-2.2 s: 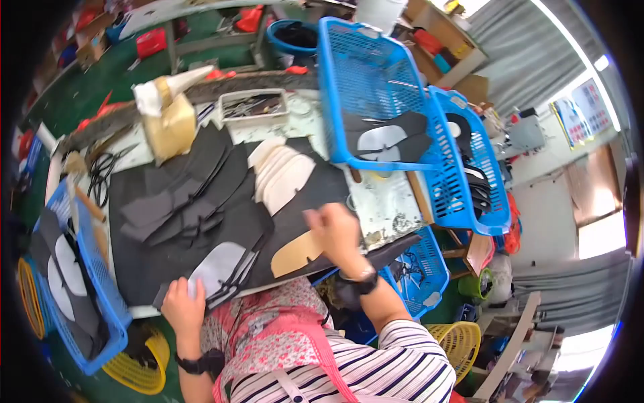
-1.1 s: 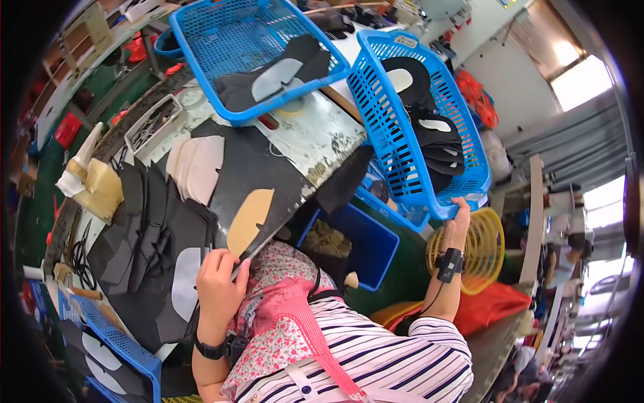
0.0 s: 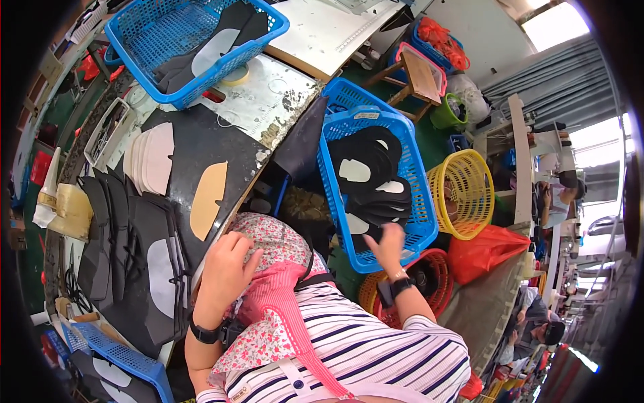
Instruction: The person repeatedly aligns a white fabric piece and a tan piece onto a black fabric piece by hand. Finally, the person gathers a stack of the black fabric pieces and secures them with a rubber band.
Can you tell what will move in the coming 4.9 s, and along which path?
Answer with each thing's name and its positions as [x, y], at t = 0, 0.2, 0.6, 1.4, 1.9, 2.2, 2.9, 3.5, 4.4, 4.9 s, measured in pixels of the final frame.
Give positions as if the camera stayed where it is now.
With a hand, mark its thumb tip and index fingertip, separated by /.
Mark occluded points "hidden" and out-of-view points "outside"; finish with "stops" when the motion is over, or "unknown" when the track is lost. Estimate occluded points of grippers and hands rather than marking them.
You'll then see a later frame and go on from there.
blue plastic basket: [376, 186] [379, 186] [370, 195] [323, 168] stops
tied bundle of black pieces: hidden hidden hidden hidden [244, 133] [244, 133] [249, 126] [183, 89] [110, 128] [110, 128]
tan-backed adhesive patches: [208, 199] [208, 199] [208, 199] [208, 199] [208, 199] [208, 199] [208, 199] [208, 199] [210, 201] [193, 200]
black fabric piece: hidden hidden hidden hidden hidden hidden hidden [94, 246] [114, 249] [173, 271]
left hand: [259, 252]/[249, 248] [256, 258]/[247, 253] [257, 260]/[247, 258] [207, 282]/[183, 270] [199, 294]/[172, 278] [195, 293]/[171, 280] [184, 264]/[170, 256] [152, 274]/[140, 269] [124, 259]/[116, 239] [200, 255]/[187, 245]
right hand: [365, 239]/[385, 224] [335, 233]/[346, 227] [330, 239]/[345, 233] [196, 270]/[174, 266] [207, 262]/[185, 243] [221, 197]/[216, 195] [246, 133]/[275, 98] [202, 130]/[234, 50] [224, 229]/[210, 225] [206, 216]/[193, 215]

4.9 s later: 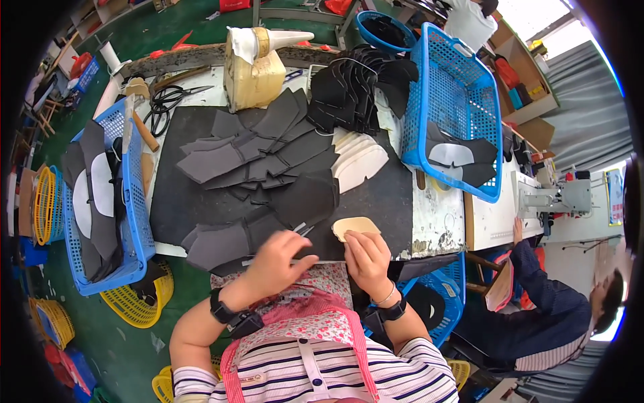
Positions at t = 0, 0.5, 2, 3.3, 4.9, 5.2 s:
tan-backed adhesive patches: [355, 229] [355, 233] [349, 251] [350, 239] hidden hidden
black fabric piece: [245, 148] [245, 148] [245, 148] [245, 148] [246, 150] [261, 217]
white fabric patch: hidden hidden [348, 251] [274, 228] [280, 218] hidden
left hand: [314, 261]/[311, 241] [334, 258]/[333, 264] [312, 245]/[320, 249] [258, 240]/[252, 241] [260, 169]/[255, 157] [284, 245]/[279, 226]
right hand: [347, 246]/[346, 237] [339, 261]/[338, 252] [437, 255]/[433, 256] [285, 227]/[289, 210] [324, 250]/[324, 241] [337, 243]/[334, 234]

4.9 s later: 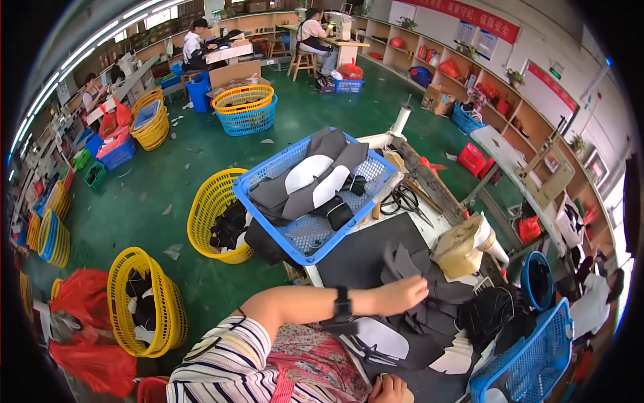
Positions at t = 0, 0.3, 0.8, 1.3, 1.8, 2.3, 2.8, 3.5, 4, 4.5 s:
tan-backed adhesive patches: hidden hidden [406, 384] [407, 389] [397, 387] [395, 395] [401, 388] [413, 387] [413, 387] [407, 384]
black fabric piece: [423, 287] [385, 327] stops
white fabric patch: hidden hidden hidden hidden [379, 384] [390, 397] outside [378, 331] stops
left hand: [413, 304]/[419, 296] [369, 353]/[381, 341] [393, 385]/[386, 383] [395, 393]/[388, 388] [378, 381]/[378, 381] [379, 394]/[371, 394] [380, 387]/[379, 375] [366, 323]/[359, 320] [364, 318]/[362, 307] [411, 290]/[417, 283]
right hand: [379, 380]/[385, 376] [392, 384]/[397, 378] [394, 384]/[395, 380] [397, 389]/[397, 385] [400, 399]/[400, 395] outside outside [391, 335]/[398, 338] [401, 343]/[410, 351] [377, 379]/[388, 377]

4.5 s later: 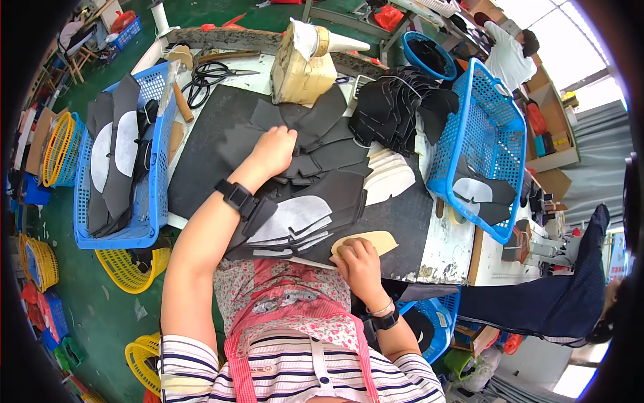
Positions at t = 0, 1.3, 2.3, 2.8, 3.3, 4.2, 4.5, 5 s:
tan-backed adhesive patches: [366, 243] [360, 241] [347, 269] [354, 266] [376, 245] stops
stack of black pieces with white patches: [297, 220] [297, 220] [297, 220] [297, 220] [297, 220] [297, 220] [299, 230] [363, 246]
black fabric piece: [287, 131] [291, 217] [291, 217] [291, 217] [291, 217] [291, 217] hidden hidden
white fabric patch: hidden hidden [345, 267] [362, 262] [393, 246] [294, 220] [297, 233] [368, 258]
left hand: [289, 148]/[289, 137] [337, 260]/[334, 261] [314, 259]/[311, 264] [354, 278]/[348, 273] [340, 261]/[332, 242] [266, 221]/[251, 215] [287, 248]/[280, 205] [351, 268]/[355, 220]
right hand: [335, 258]/[342, 249] [341, 262]/[342, 256] [424, 270]/[422, 267] [352, 280]/[357, 272] [422, 263]/[416, 230] [334, 207]/[353, 216] [306, 260]/[318, 241] [355, 252]/[365, 234]

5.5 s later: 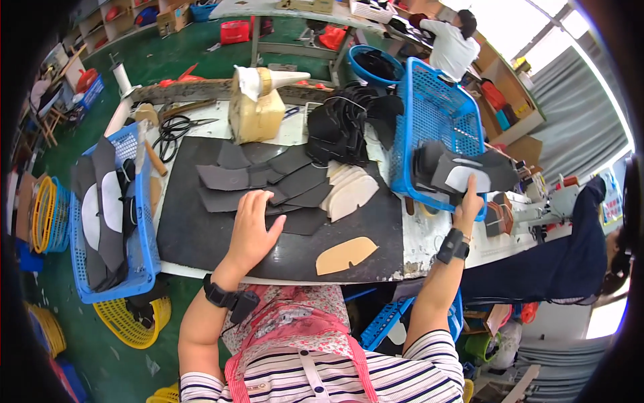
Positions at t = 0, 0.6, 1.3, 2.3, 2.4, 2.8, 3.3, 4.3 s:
tan-backed adhesive patches: [346, 256] [343, 250] [336, 252] [330, 260] [342, 269] [340, 263] [359, 252] [349, 258]
stack of black pieces with white patches: [463, 173] [443, 186] stops
black fabric piece: [257, 173] [259, 205] [267, 243] stops
white fabric patch: [467, 179] [439, 192] stops
white fabric patch: hidden hidden hidden [329, 264] [346, 270] [364, 260] [319, 249] [270, 253]
left hand: [281, 221]/[269, 194] [258, 222]/[271, 207] [319, 278]/[318, 279] [302, 274]/[303, 270] [318, 282]/[319, 274] [325, 275]/[321, 278] [291, 263]/[288, 263] [262, 215]/[263, 194]
right hand: [476, 177]/[476, 179] [325, 273]/[326, 261] [325, 284]/[325, 273] [356, 287]/[363, 281] [338, 286]/[343, 278] [363, 273]/[360, 263] [333, 251]/[319, 233] [325, 267]/[331, 256]

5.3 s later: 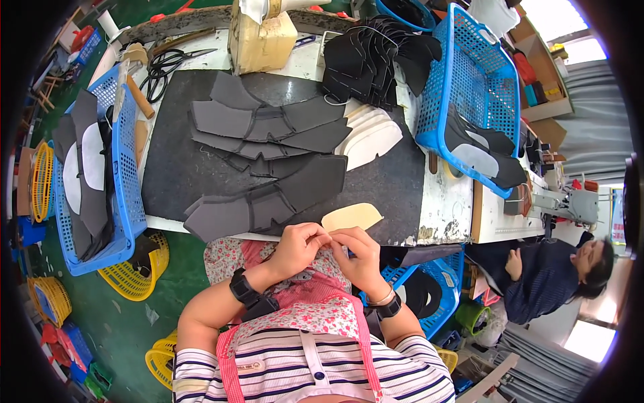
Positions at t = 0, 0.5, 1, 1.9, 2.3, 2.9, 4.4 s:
black fabric piece: [270, 121] [270, 121] [270, 121] [270, 121] [270, 121] [262, 172] [265, 200]
white fabric patch: hidden hidden [293, 245] [261, 207] [280, 207] [280, 207] hidden
tan-backed adhesive patches: [374, 143] [374, 143] [374, 143] [374, 143] [374, 143] [377, 143] [377, 219]
left hand: [330, 237]/[326, 236] [329, 244]/[320, 246] [283, 248]/[290, 249] [254, 211]/[239, 219] [255, 176]/[246, 164] [261, 208]/[281, 185] [352, 253]/[354, 238]
right hand: [335, 244]/[334, 237] [335, 246]/[335, 240] [359, 259]/[363, 246] [283, 201]/[295, 197] [355, 172]/[364, 145] [377, 176]/[382, 151] [411, 221]/[415, 213]

